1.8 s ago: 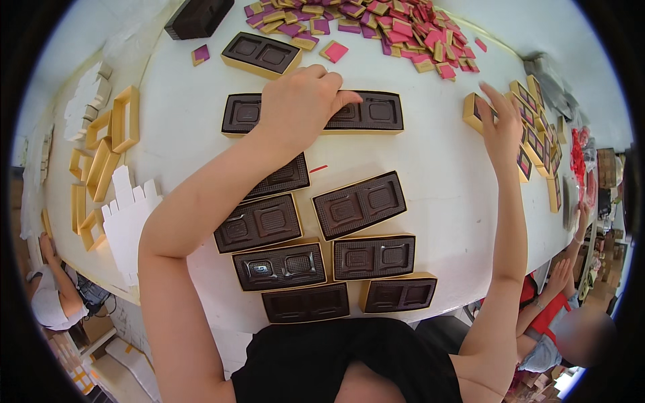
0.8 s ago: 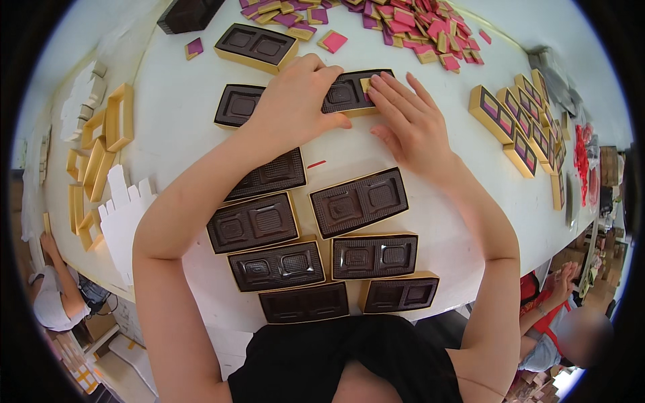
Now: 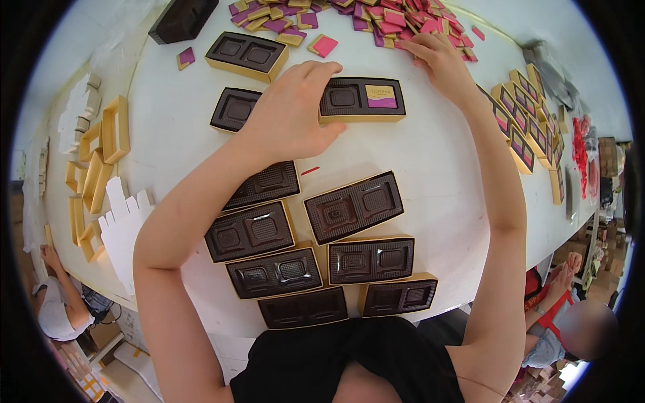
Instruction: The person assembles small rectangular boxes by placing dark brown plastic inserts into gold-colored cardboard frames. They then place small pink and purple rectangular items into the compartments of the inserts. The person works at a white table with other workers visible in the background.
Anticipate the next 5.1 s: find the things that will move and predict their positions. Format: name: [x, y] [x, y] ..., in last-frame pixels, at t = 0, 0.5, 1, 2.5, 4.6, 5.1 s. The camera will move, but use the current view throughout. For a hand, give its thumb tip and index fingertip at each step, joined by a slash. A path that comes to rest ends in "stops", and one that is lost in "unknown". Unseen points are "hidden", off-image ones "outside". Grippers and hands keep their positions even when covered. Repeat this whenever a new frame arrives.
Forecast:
gold box with brown insert: [362, 100] [357, 93] [353, 95] [494, 94] [495, 101] [495, 101]
gold box with brown insert: [245, 111] [245, 111] [245, 111] [322, 95] [347, 101] [353, 96]
gold box with brown insert: [260, 184] [260, 184] [260, 184] [296, 152] [345, 147] [345, 147]
small purple and gold packet: hidden hidden hidden hidden [355, 27] [342, 94]
left hand: [336, 123]/[336, 68] [344, 125]/[336, 68] [344, 125]/[329, 66] [312, 131]/[319, 103] [329, 144]/[331, 97] [351, 136]/[333, 63]
right hand: [418, 58]/[405, 44] [376, 72]/[372, 63] [366, 83]/[347, 66] [485, 97]/[493, 80] [356, 18]/[346, 13] [368, 111]/[342, 92]

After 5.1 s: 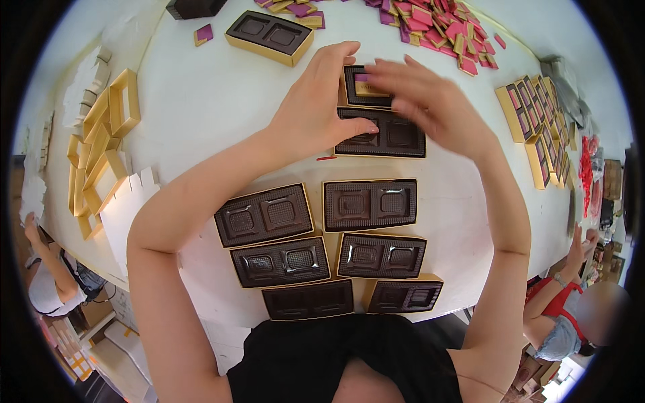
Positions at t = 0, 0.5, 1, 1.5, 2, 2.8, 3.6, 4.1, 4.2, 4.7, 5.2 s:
gold box with brown insert: [381, 88] [462, 104] [501, 122] [501, 122] [501, 122] [501, 122] [501, 122] hidden hidden hidden hidden
gold box with brown insert: [380, 134] [380, 134] [370, 106] [372, 88] [365, 87] [372, 84] [462, 116] [499, 116] stops
gold box with brown insert: [370, 205] [370, 205] [370, 205] [370, 205] [370, 205] [370, 205] [365, 180] [368, 110] [372, 109] [377, 107] [377, 105]
gold box with brown insert: [381, 256] [381, 256] [381, 256] [381, 256] [381, 256] [381, 256] [381, 256] [392, 159] [392, 160] [395, 154] [394, 153]
small purple and gold packet: [368, 85] [456, 99] hidden hidden hidden hidden hidden hidden hidden hidden hidden
small purple and gold packet: hidden hidden hidden hidden hidden [354, 82] [450, 109] hidden hidden hidden hidden
small pink and gold packet: hidden hidden hidden hidden hidden hidden hidden [404, 21] [405, 22] [397, 102] [394, 104]
left hand: [372, 129]/[362, 52] [359, 123]/[353, 59] [335, 125]/[353, 84] [345, 112]/[355, 68] [344, 112]/[354, 67] [350, 103]/[343, 54] [364, 288]/[418, 248] [381, 191]/[414, 141] [377, 190]/[409, 137] [376, 178]/[407, 127] [376, 182]/[404, 127]
right hand: [392, 105]/[369, 83] [469, 113]/[460, 105] [426, 17]/[423, 9] [396, 83]/[390, 60] [374, 106]/[384, 81] [367, 108]/[360, 80] [444, 146]/[454, 105] [413, 33]/[409, 14] [408, 29]/[403, 12] [402, 93]/[400, 80] [414, 68]/[411, 52]

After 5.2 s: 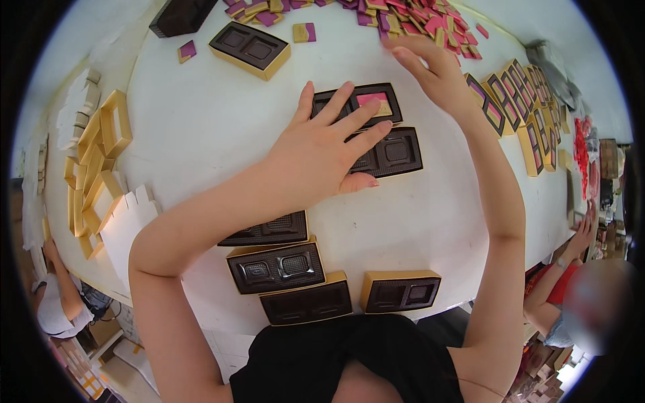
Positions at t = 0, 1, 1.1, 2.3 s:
gold box with brown insert: [357, 107] [349, 106] [347, 106] [471, 97]
gold box with brown insert: [378, 153] [363, 153] [361, 154] [350, 93]
left hand: [364, 183]/[386, 126] [333, 181]/[340, 153] [343, 183]/[338, 152] [331, 122]/[330, 85]
right hand: [391, 66]/[388, 51] [347, 139]/[335, 99] [344, 153]/[333, 100] [381, 8]/outside

